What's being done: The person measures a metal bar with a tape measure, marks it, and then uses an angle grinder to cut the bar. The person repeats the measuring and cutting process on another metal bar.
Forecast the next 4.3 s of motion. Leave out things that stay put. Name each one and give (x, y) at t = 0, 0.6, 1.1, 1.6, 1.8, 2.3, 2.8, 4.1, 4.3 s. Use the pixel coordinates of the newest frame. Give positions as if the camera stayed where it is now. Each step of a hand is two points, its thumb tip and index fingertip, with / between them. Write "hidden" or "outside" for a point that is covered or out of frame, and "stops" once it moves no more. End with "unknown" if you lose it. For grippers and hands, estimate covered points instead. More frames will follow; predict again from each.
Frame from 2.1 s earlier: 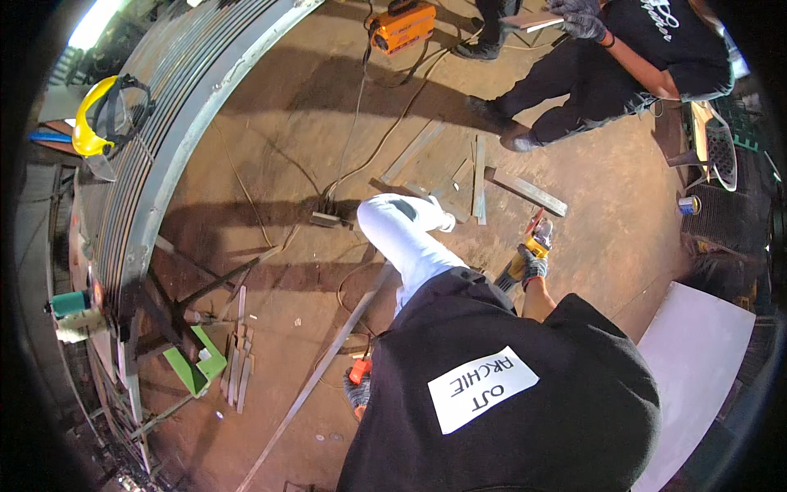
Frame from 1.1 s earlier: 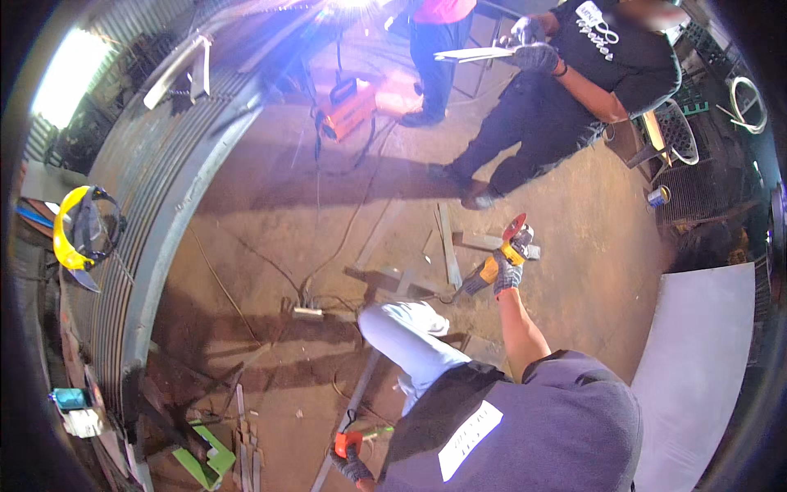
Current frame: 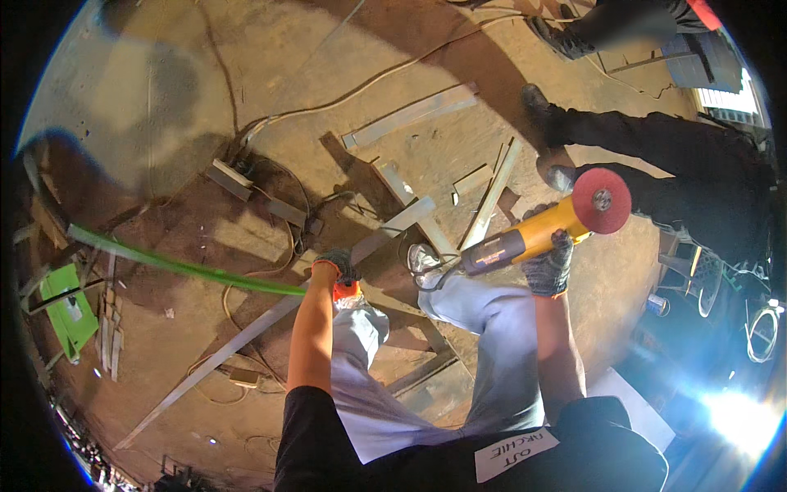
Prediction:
yellow angle grinder with red disc: (547, 229) (539, 194) (645, 159) (609, 127) (614, 131) (646, 199) (664, 164) (500, 178) (508, 179)
orange tape measure with green blade: (346, 292) (360, 263) (347, 282) (328, 299) (332, 286) (350, 281) (356, 297) hidden hidden
long flat metal bar: (289, 304) (289, 304) (299, 293) (295, 284) (298, 276) (374, 231) (399, 244) (408, 246) (410, 249)
left hand: (356, 277)/(348, 257) (369, 255)/(360, 242) (364, 267)/(343, 247) (347, 281)/(328, 255) (339, 267)/(327, 246) (378, 242)/(367, 228) (357, 271)/(359, 270) (382, 260)/(387, 263) (381, 267)/(387, 270)
right hand: (558, 233)/(550, 206) (556, 202)/(545, 174) (657, 171)/(658, 150) (613, 126)/(630, 119) (617, 130)/(630, 124) (652, 211)/(660, 178) (665, 169)/(680, 155) (527, 179)/(515, 155) (529, 185)/(517, 160)

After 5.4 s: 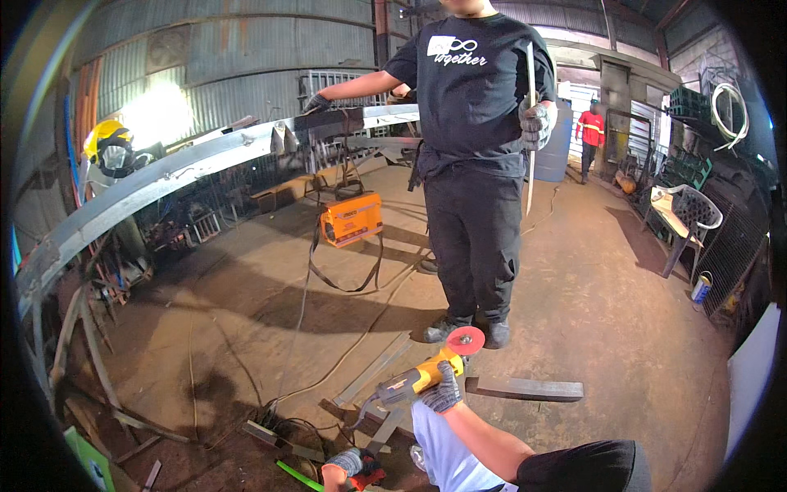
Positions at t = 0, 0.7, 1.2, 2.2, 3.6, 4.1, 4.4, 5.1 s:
long flat metal bar: (381, 437) (381, 433) (382, 432) (380, 434) outside outside outside outside
right hand: (440, 364)/(430, 362) (442, 360)/(433, 358) (440, 359)/(432, 358) (443, 357)/(433, 357) (451, 355)/(440, 354) stops

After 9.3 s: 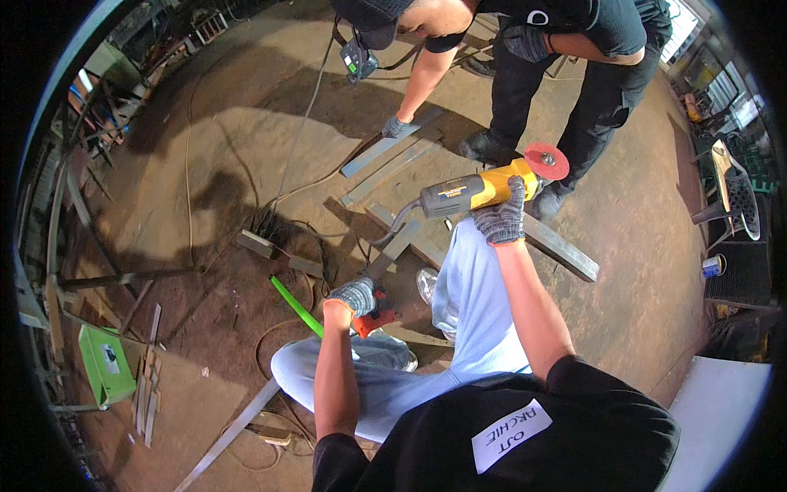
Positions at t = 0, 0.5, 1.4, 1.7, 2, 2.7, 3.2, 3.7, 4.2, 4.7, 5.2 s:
yellow angle grinder with red disc: (494, 187) (493, 187) (489, 188) (481, 188) (477, 185) (401, 168) (356, 227) (364, 240) (384, 258) (375, 211) (360, 233)
orange tape measure with green blade: (374, 320) (372, 319) (371, 310) (368, 310) (384, 308) (427, 340) (422, 340) (410, 347) (408, 350) (396, 342) (389, 352)
long flat metal bar: (312, 337) (313, 337) (388, 257) (392, 253) (310, 341) stops
left hand: (381, 304)/(372, 296) (386, 305)/(376, 297) (376, 294)/(374, 291) (372, 295)/(370, 286) (393, 304)/(388, 287) (434, 349)/(433, 323) (433, 348)/(421, 335) (422, 353)/(413, 343) (422, 348)/(413, 342) (413, 332)/(405, 325) (408, 346)/(400, 339)
right hand: (514, 179)/(499, 172) (513, 178)/(498, 171) (503, 178)/(489, 172) (495, 179)/(486, 172) (491, 179)/(482, 172) (407, 152)/(401, 156) (365, 227)/(360, 233) (370, 245)/(366, 245) (393, 250)/(388, 252) (384, 195)/(379, 195) (364, 218)/(355, 223)

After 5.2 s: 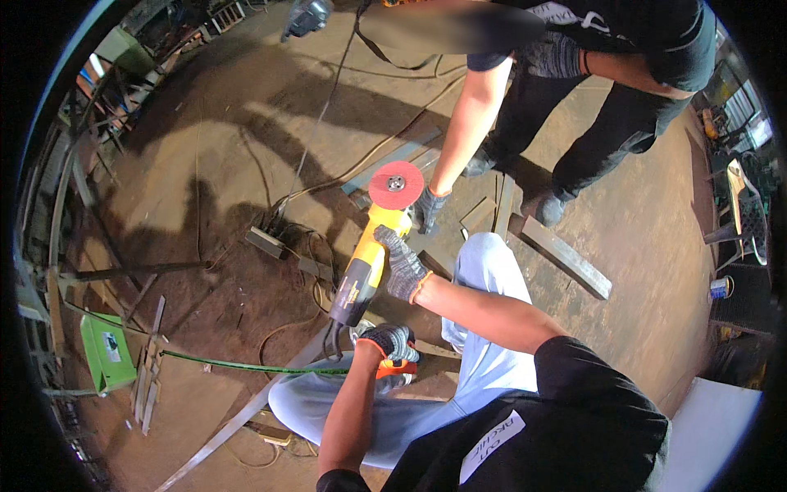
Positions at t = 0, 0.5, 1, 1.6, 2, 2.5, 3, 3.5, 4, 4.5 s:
yellow angle grinder with red disc: (371, 247) (363, 249) (364, 247) (362, 248) (358, 249) (344, 253) (347, 243) stops
orange tape measure with green blade: (395, 364) (395, 366) (394, 366) (394, 370) (416, 375) (418, 384) (411, 355) (521, 346) (466, 246) (425, 250)
left hand: (415, 360)/(406, 351) (414, 363)/(405, 351) (416, 362)/(403, 352) (416, 365)/(405, 359) (429, 375)/(416, 370) (430, 373)/(426, 369) (426, 363)/(415, 349) (521, 355)/(542, 336) (485, 265)/(477, 221) (429, 264)/(426, 229)
right hand: (377, 229)/(367, 232) (368, 230)/(361, 233) (369, 229)/(363, 231) (369, 227)/(365, 226) (355, 239)/(358, 239) (338, 240)/(347, 244) (350, 274)/(354, 269) (502, 333)/(492, 300) (463, 235)/(463, 224) (435, 240)/(429, 239)

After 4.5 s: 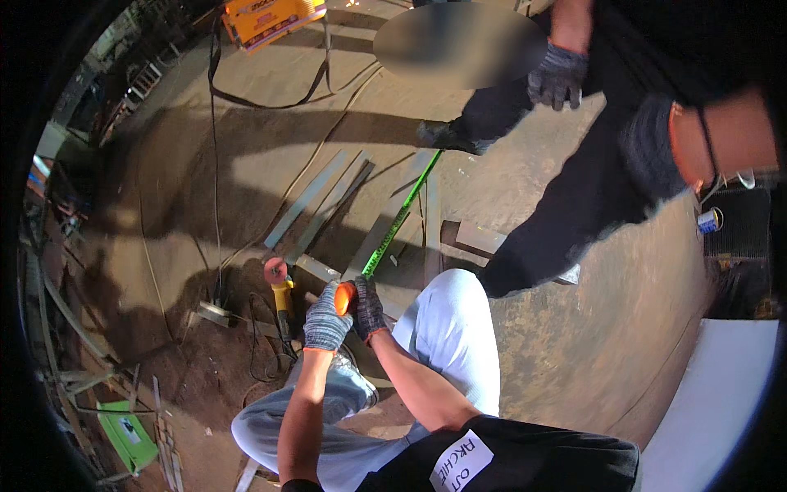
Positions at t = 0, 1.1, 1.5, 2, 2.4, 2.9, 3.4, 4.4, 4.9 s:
orange tape measure with green blade: (344, 298) (319, 330) (322, 330) (329, 330) (326, 325) (325, 339) stops
left hand: (347, 315)/(334, 280) (324, 343)/(311, 319) (321, 344)/(310, 325) (333, 342)/(318, 327) (332, 331)/(314, 316) (354, 289)/(337, 288) stops
right hand: (354, 283)/(352, 280) (331, 325)/(332, 318) (390, 222)/(385, 213) (378, 299)/(367, 280) (380, 303)/(368, 282) (381, 299)/(369, 285) (381, 280)/(368, 277) (399, 261)/(391, 256) (384, 271)/(384, 267)

